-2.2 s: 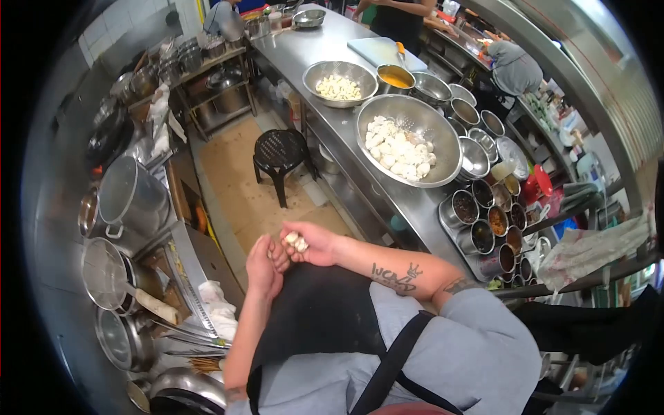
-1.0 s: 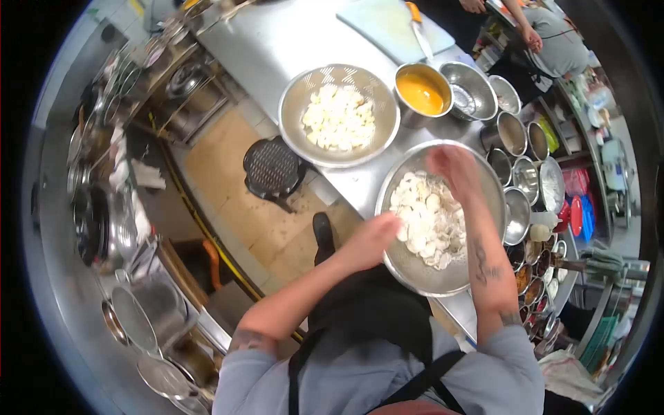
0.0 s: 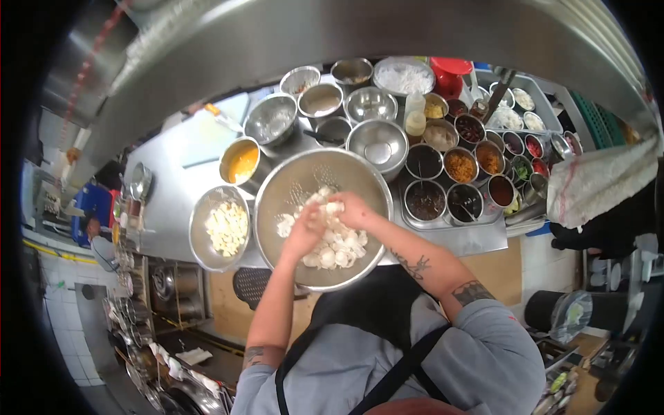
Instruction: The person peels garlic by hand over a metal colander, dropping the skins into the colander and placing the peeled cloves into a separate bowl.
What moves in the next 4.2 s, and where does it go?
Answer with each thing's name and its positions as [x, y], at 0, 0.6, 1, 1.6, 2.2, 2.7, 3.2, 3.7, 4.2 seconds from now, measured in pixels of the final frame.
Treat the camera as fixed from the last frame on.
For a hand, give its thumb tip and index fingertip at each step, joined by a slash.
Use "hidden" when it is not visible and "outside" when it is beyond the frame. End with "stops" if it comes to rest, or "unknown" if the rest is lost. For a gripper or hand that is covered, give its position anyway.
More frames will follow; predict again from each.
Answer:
garlic bulb piece: hidden hidden hidden hidden [296, 235] [294, 228] [308, 216] [311, 223] [310, 214]
left hand: [325, 227]/[317, 204] [318, 221]/[323, 221] [314, 215]/[322, 221] [318, 221]/[323, 217] [302, 235]/[303, 229] [300, 229]/[297, 225] [303, 209]/[310, 211] [306, 218]/[316, 221] [307, 213]/[313, 211]
right hand: [334, 216]/[329, 202] [318, 236]/[320, 221] [317, 236]/[319, 230] [317, 233]/[314, 226] [188, 361]/[201, 346] [259, 198]/[276, 203] [309, 224]/[309, 214] [309, 234]/[313, 228] [315, 230]/[317, 224]

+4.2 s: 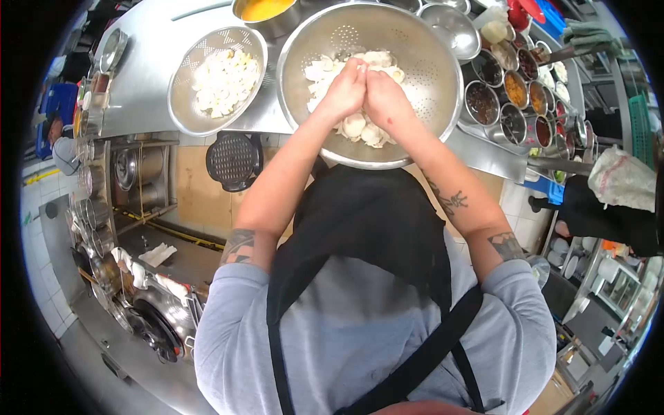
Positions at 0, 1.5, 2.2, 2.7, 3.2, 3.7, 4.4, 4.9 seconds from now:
garlic bulb piece: [364, 70] [363, 78] [361, 74] [361, 76] [358, 72] [359, 77] [375, 73] [381, 73]
left hand: [363, 67]/[366, 68] [357, 66]/[368, 74] [362, 59]/[366, 62] [362, 65]/[365, 64] [353, 69]/[357, 70] [353, 70]/[363, 70] [373, 66]/[380, 67] [382, 65]/[386, 64]
right hand: [366, 89]/[368, 84] [380, 90]/[384, 92] [364, 71]/[367, 78] [384, 91]/[390, 88] [363, 76]/[365, 71] [371, 84]/[368, 80] [377, 65]/[363, 66] [393, 63]/[381, 69]

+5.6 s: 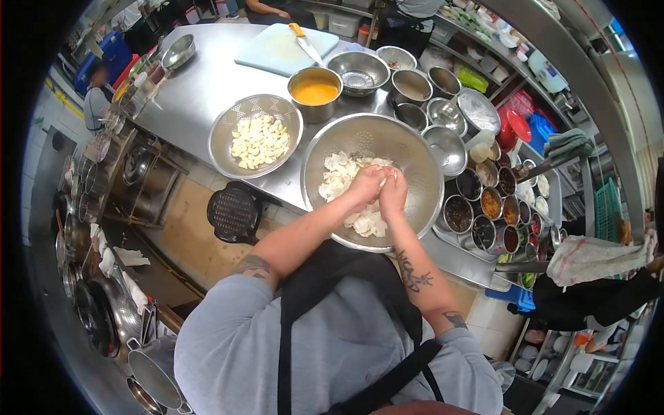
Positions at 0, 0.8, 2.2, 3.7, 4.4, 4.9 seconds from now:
garlic bulb piece: [384, 179] [374, 177] [371, 176] [363, 172] [365, 178] [367, 170]
left hand: [386, 171]/[391, 174] [375, 169]/[381, 168] [367, 166]/[377, 168] [368, 171]/[373, 171] [366, 163]/[376, 173] [364, 161]/[373, 165]
right hand: [392, 171]/[385, 168] [384, 170]/[383, 174] [387, 170]/[384, 171] [384, 184]/[386, 176] [373, 172]/[376, 173] [382, 170]/[381, 172]

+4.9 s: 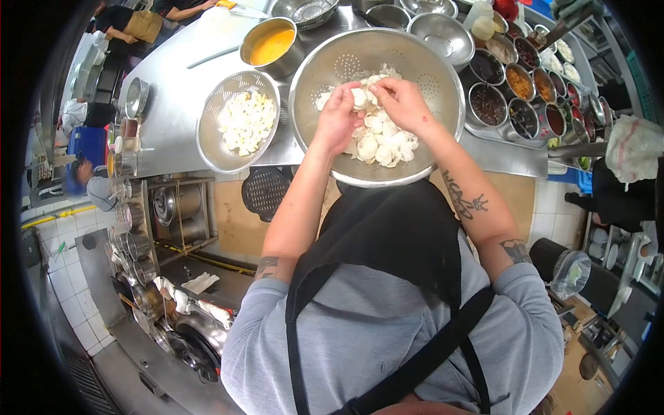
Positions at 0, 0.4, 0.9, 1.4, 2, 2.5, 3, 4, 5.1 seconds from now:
garlic bulb piece: [359, 98] [359, 99] [364, 103] [370, 116] [368, 105] [352, 106] [357, 104] [359, 104] [371, 104]
left hand: [350, 89]/[363, 89] [351, 93]/[364, 92] [350, 91]/[365, 97] [366, 106]/[367, 109] [365, 96]/[371, 99] [346, 94]/[356, 99] [350, 97]/[363, 102] [350, 88]/[362, 97] [365, 101]/[377, 104]
right hand: [374, 91]/[376, 92] [365, 103]/[365, 107] [379, 106]/[367, 107] [367, 113]/[362, 117] [374, 97]/[369, 99] [388, 72]/[383, 70] [356, 102]/[355, 107] [356, 103]/[356, 102] [366, 109]/[368, 105]

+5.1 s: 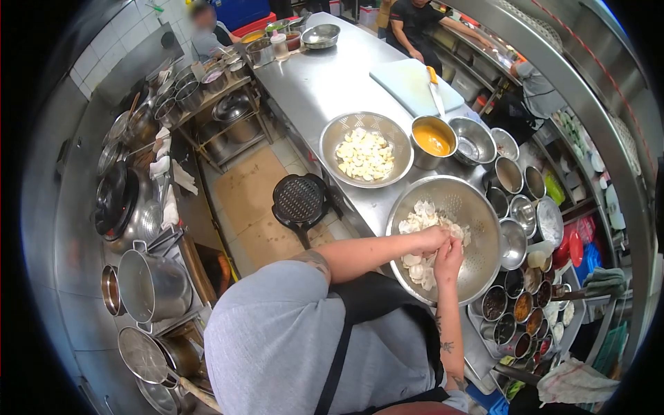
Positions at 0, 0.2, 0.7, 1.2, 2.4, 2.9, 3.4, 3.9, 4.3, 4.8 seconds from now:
left hand: [447, 235]/[449, 243] [449, 231]/[450, 235] [458, 228]/[458, 236] [452, 222]/[453, 234] [448, 243]/[440, 248] [454, 230]/[455, 236] [450, 237]/[445, 236] [446, 242]/[443, 243] [455, 238]/[456, 243] [462, 247]/[461, 247]
right hand: [446, 240]/[447, 238] [447, 241]/[447, 239] [461, 237]/[459, 237] [467, 238]/[462, 241] [450, 245]/[444, 252] [449, 239]/[447, 244] [441, 245]/[438, 246] [445, 249]/[449, 241] [456, 243]/[450, 246] [466, 241]/[458, 244]

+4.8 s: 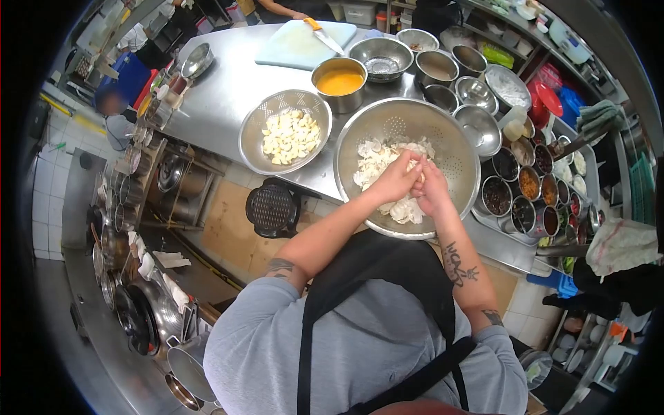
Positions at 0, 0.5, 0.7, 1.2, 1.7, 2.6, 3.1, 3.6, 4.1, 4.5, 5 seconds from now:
garlic bulb piece: [414, 166] [398, 157] [401, 159] [405, 159] [404, 166] [372, 171] [373, 162] [414, 159] [405, 159] [362, 138] hidden
handful of peeled garlic cloves: hidden [423, 174] [412, 179] [420, 168] [415, 177] [354, 126] hidden hidden hidden hidden hidden
left hand: [421, 165]/[421, 165] [389, 148]/[402, 154] [396, 151]/[402, 158] [399, 151]/[401, 154] [411, 171]/[406, 167] [369, 155]/[377, 155] [373, 153]/[377, 155] [412, 152]/[413, 157] [400, 147]/[405, 158] [352, 120]/[364, 131] [289, 137]/[291, 129]
right hand: [424, 156]/[417, 164] [425, 153]/[415, 159] [409, 155]/[404, 156] [410, 158]/[404, 155] [414, 159]/[408, 165] [363, 106]/[345, 117] [379, 128]/[383, 130] [417, 154]/[415, 159] [411, 152]/[405, 166] [402, 160]/[407, 161] [403, 177]/[408, 162]

